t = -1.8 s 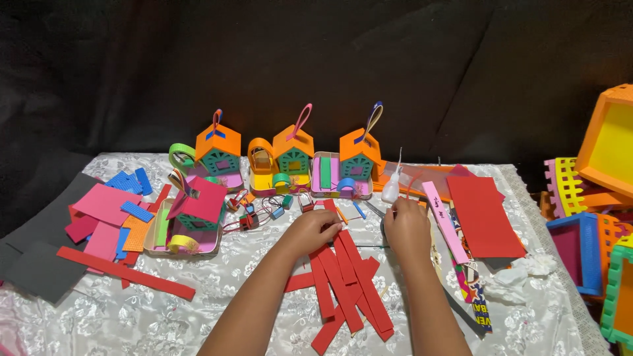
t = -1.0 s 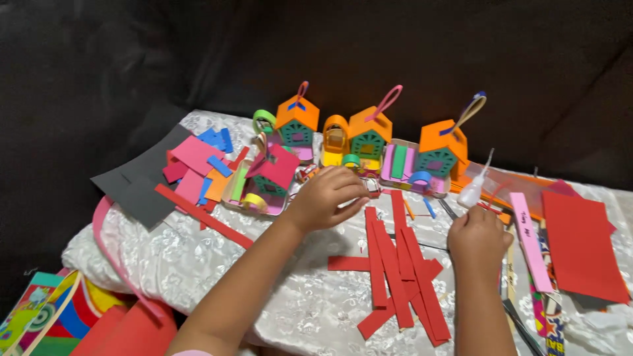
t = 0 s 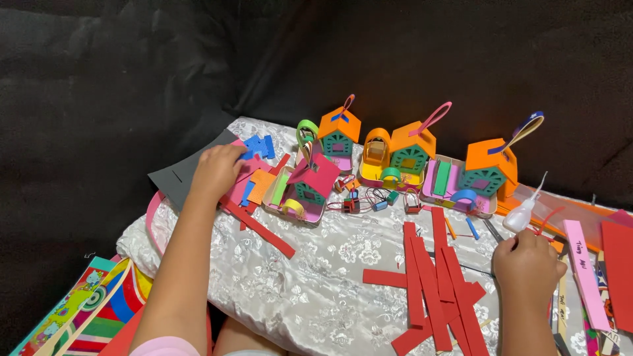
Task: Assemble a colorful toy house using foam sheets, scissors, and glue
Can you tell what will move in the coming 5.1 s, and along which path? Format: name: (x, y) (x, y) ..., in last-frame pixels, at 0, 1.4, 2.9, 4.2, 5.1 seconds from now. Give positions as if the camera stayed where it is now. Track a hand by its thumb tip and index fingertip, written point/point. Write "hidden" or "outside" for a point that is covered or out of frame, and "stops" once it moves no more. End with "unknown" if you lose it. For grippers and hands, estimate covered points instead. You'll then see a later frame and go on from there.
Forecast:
wide long red foam strip: (257, 227) (257, 227) (257, 227) (175, 115) (254, 167)
narrow long red foam strip: (277, 168) (277, 168) (226, 153) (265, 170) (265, 170)
pink foam sheet: (240, 163) (220, 158) stops
left hand: (242, 161)/(246, 150) (255, 209)/(240, 206) (219, 193)/(218, 193) (189, 162)/(202, 160) (235, 158)/(239, 152)

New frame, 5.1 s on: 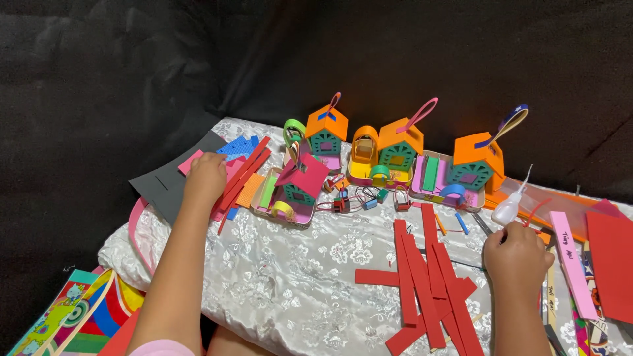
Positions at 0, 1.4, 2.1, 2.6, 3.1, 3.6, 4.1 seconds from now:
blue foam strip: (255, 143) hidden (230, 96) (209, 106) (408, 195) (433, 210) (426, 202)
scissors with dark handles: (485, 227) (485, 227) (485, 227) (485, 227) (485, 227) (485, 227) (494, 241)
left hand: (221, 162)/(225, 155) (253, 134)/(255, 132) (232, 101)/(215, 90) (210, 110)/(204, 98) (409, 201)/(408, 196) (436, 226)/(432, 195) (428, 213)/(427, 203)
right hand: (504, 236)/(507, 236) (500, 234)/(502, 238) (501, 234)/(503, 235) (502, 233)/(503, 238) (500, 234)/(503, 236) (515, 248)/(508, 242) (507, 252)/(509, 241)

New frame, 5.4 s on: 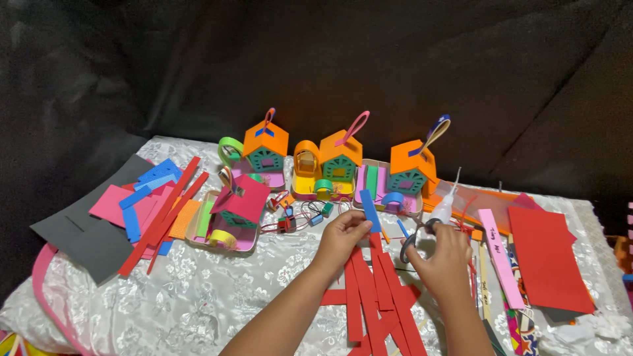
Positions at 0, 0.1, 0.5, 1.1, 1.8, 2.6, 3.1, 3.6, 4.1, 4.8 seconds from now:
scissors with dark handles: (413, 242) (416, 237) (420, 235) (394, 246) (400, 249) stops
right hand: (411, 247)/(426, 234) (410, 247)/(418, 237) (406, 239)/(413, 230) (387, 253)/(391, 244) (387, 255)/(400, 255) (382, 260)/(396, 260) (382, 259)/(400, 263) (389, 257)/(413, 265) stops

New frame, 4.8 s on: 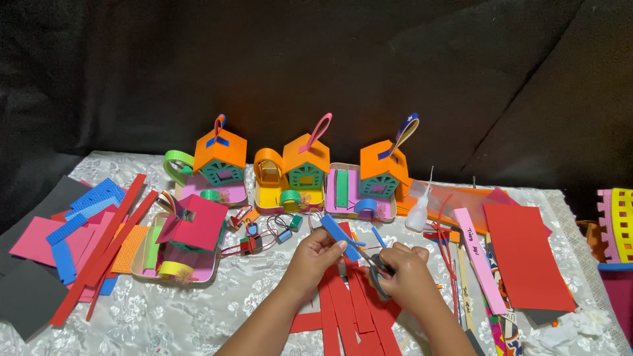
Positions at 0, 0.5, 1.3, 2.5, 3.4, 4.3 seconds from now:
blue foam strip: (340, 237) (346, 245) (347, 248) (357, 266) (361, 266) (364, 271)
left hand: (344, 243)/(349, 239) (351, 252)/(354, 248) (342, 241)/(346, 237) (354, 258)/(357, 256) (345, 246)/(346, 248) (349, 249)/(350, 254)
right hand: (364, 270)/(391, 278) (362, 279)/(387, 280) (365, 275)/(391, 281) (370, 277)/(389, 283) (386, 277)/(396, 283) (380, 274)/(385, 280)

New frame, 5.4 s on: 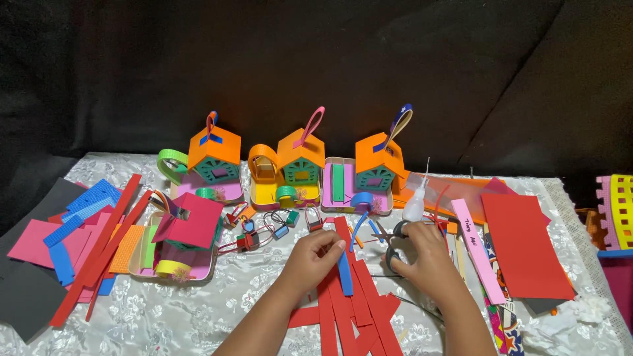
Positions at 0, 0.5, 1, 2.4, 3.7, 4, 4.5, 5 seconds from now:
scissors with dark handles: (392, 243) (410, 261) (422, 266) stops
thin curved blue foam sliver: (357, 228) (357, 228) (351, 243) (373, 240) (496, 229) (388, 230) (371, 234) (375, 224)
left hand: (343, 243)/(340, 255) (334, 235)/(323, 248) (318, 221)/(326, 227) (329, 229)/(339, 232) (306, 220)/(325, 242) (286, 215)/(312, 238) (342, 234)/(343, 217) (343, 238)/(347, 229)
right hand: (394, 261)/(400, 236) (416, 240)/(424, 249) (360, 240)/(354, 237) (372, 247)/(375, 243) (483, 233)/(481, 224) (386, 236)/(381, 235) (361, 244)/(362, 239) (384, 228)/(363, 225)

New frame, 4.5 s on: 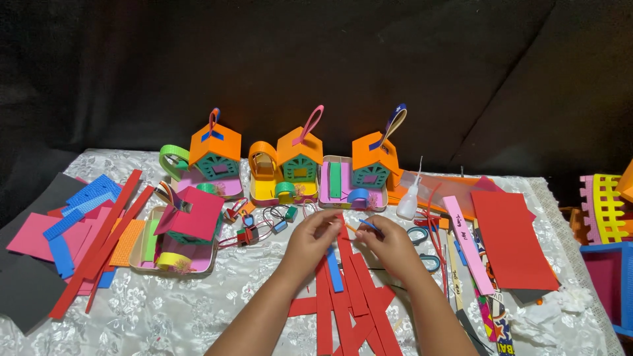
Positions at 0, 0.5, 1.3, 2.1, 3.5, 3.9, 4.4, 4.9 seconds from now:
scissors with dark handles: (420, 247) (420, 247) (420, 247) (420, 247) (384, 242) (367, 247) (369, 248) (374, 246)
thin curved blue foam sliver: (369, 224) (372, 214) (347, 226) stops
left hand: (341, 225)/(342, 209) (341, 229)/(345, 220) (340, 228)/(343, 219) (343, 229)/(345, 217) (342, 229)/(345, 227) stops
right hand: (358, 235)/(359, 232) (381, 219)/(360, 217) (350, 230)/(342, 219) (354, 228)/(352, 222) (373, 256)/(380, 240) (357, 260)/(371, 256) (361, 260)/(375, 257) (364, 258)/(377, 256)

